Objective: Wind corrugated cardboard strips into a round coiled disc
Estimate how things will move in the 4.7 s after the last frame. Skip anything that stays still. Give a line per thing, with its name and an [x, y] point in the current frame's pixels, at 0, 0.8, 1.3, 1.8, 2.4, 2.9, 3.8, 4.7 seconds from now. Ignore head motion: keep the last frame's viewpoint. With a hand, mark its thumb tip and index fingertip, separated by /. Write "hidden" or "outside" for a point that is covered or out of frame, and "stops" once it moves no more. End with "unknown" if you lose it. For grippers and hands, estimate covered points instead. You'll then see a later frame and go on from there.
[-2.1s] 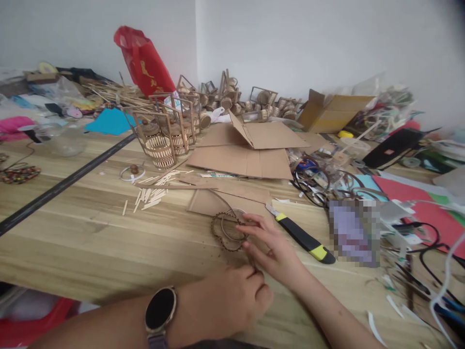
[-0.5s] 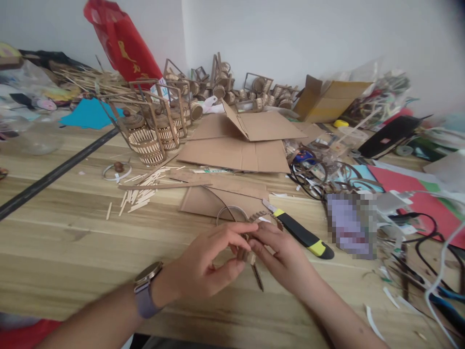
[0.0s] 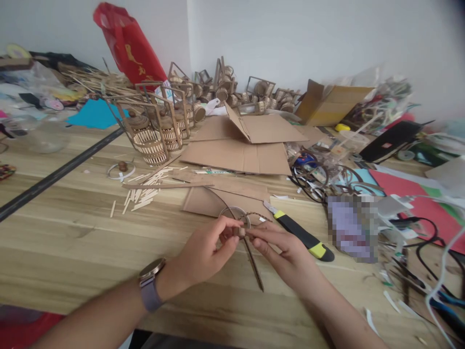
coiled corrugated cardboard strip: [244, 231] [253, 228] [253, 228] [252, 228] [261, 227] [260, 237] [260, 237] [262, 243]
left hand: [235, 238]/[241, 228] [227, 243]/[237, 238] [229, 244]/[238, 237] [236, 248]/[244, 242] [249, 243]/[238, 244] [248, 252]/[231, 247] [249, 248]/[239, 232] [250, 252]/[238, 227]
right hand: [251, 240]/[240, 237] [251, 239]/[241, 233] [248, 239]/[242, 236] [248, 239]/[243, 237] [245, 248]/[242, 242] [250, 261]/[241, 242] [249, 248]/[238, 238] [251, 245]/[239, 241]

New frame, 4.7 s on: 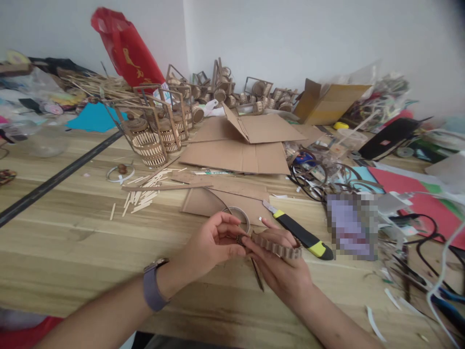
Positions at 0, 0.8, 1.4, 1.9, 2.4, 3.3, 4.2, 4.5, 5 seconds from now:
coiled corrugated cardboard strip: [262, 242] [260, 242] [259, 237] [277, 262] [233, 235] [242, 246] [240, 244] [231, 227] [224, 243]
left hand: [249, 252]/[238, 227] [250, 258]/[241, 228] [249, 257]/[242, 236] [246, 260]/[246, 251] [235, 242]/[243, 232] [246, 248]/[242, 236] [240, 255]/[249, 239] [230, 234]/[237, 223] [222, 248]/[229, 243]
right hand: [250, 245]/[238, 241] [248, 247]/[239, 242] [246, 253]/[237, 244] [247, 254]/[234, 248] [241, 286]/[239, 281] [257, 253]/[245, 247] [254, 249]/[246, 249] [256, 229]/[246, 225] [254, 235]/[247, 221]

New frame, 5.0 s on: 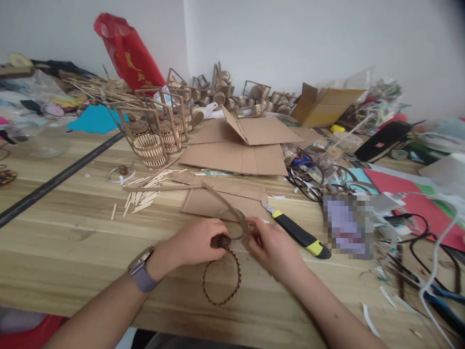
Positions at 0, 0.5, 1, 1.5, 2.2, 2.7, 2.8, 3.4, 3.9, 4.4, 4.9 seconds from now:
coiled corrugated cardboard strip: [224, 242] [228, 230] [242, 260] [237, 249] [239, 252] [242, 254] [243, 254] [246, 251] [241, 239] [243, 243] [242, 238]
thin roll of white tape: [233, 224] [246, 212] [242, 222] [233, 214] [231, 218] [235, 222] [235, 222] [236, 224] [235, 206] [228, 193] [228, 193]
smooth curved cardboard strip: [236, 214] [252, 206] stops
small piece of white tape: hidden hidden hidden hidden hidden hidden hidden hidden [272, 219] [259, 236] [256, 234]
left hand: [222, 247]/[229, 242] [230, 241]/[236, 227] [241, 260]/[247, 254] [234, 250]/[243, 243] [235, 253]/[239, 249] [241, 256]/[248, 253] [241, 256]/[249, 252] [247, 254]/[252, 249] [242, 243]/[246, 233] [248, 247]/[248, 241] [251, 247]/[244, 236]
right hand: [253, 234]/[247, 221] [252, 229]/[247, 231] [256, 226]/[252, 215] [266, 220]/[266, 224] [257, 225]/[249, 225] [259, 228]/[257, 232] [258, 228]/[257, 231] [259, 225]/[258, 231] [281, 215]/[280, 217] [262, 238]/[261, 231] [255, 239]/[258, 233]

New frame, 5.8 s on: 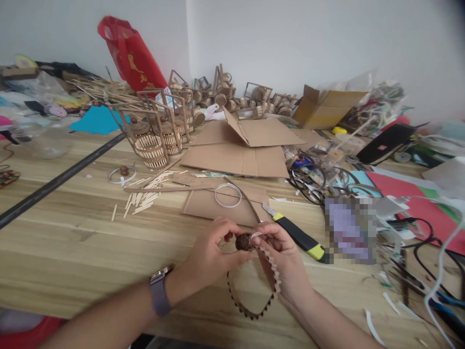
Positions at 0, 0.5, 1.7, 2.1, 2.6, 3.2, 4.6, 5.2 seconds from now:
small piece of white tape: [255, 236] [255, 240] [257, 239] [254, 236] [249, 239] [249, 238] [251, 243] [252, 250]
left hand: [257, 253]/[244, 241] [258, 254]/[248, 244] [248, 248]/[252, 244] [241, 244]/[252, 244] [236, 246]/[237, 259] [238, 247]/[227, 261] [244, 243]/[235, 235] [250, 250]/[229, 247]
right hand: [255, 239]/[259, 234] [254, 241]/[259, 238] [254, 241]/[259, 238] [252, 240]/[256, 237] [251, 245]/[246, 237] [252, 246]/[252, 247] [244, 248]/[239, 237] [244, 258]/[237, 239]

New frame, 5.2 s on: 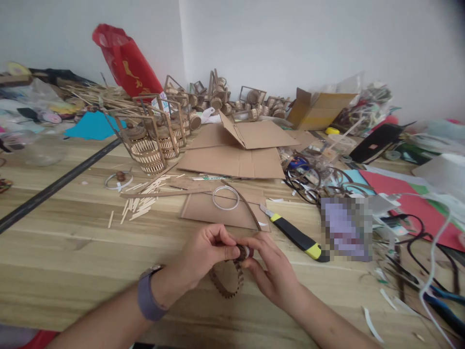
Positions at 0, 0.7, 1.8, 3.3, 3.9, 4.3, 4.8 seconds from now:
coiled corrugated cardboard strip: [242, 253] [236, 240] [237, 242] [236, 242] [237, 243] [242, 253] [232, 238]
small piece of white tape: [251, 252] [241, 237] [241, 237] [241, 237] [242, 239] hidden hidden
left hand: [248, 252]/[228, 250] [241, 237]/[238, 231] [243, 240]/[239, 232] [242, 240]/[238, 232] [242, 241]/[240, 233] [247, 252]/[241, 230] [236, 235]/[231, 226]
right hand: [243, 261]/[235, 242] [248, 245]/[243, 247] [247, 245]/[243, 249] [248, 245]/[243, 247] [250, 243]/[245, 251] [262, 232]/[256, 239] [300, 207]/[293, 210]

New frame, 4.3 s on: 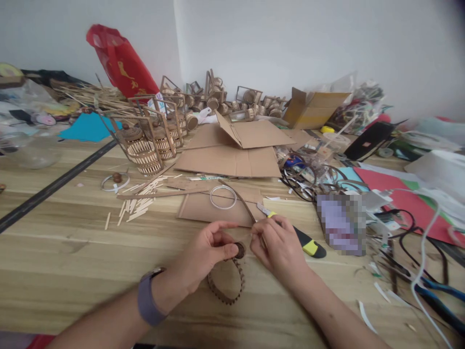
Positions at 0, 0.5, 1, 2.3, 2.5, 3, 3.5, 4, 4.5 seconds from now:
coiled corrugated cardboard strip: [238, 251] [228, 236] [230, 234] [238, 250] [239, 255] [238, 243] [239, 242] [238, 244] [238, 250]
left hand: [244, 249]/[238, 228] [232, 233]/[228, 225] [232, 229]/[229, 223] [237, 250]/[228, 246] [238, 250]/[231, 252] [230, 241]/[240, 254] [234, 243]/[234, 237] [240, 244]/[233, 236] [240, 249]/[229, 246]
right hand: [258, 229]/[253, 237] [295, 204]/[289, 208] [239, 248]/[233, 248] [237, 254]/[252, 250] [235, 259]/[250, 249] [235, 250]/[234, 244] [235, 244]/[234, 245] [237, 246]/[245, 248] [243, 252]/[249, 253]

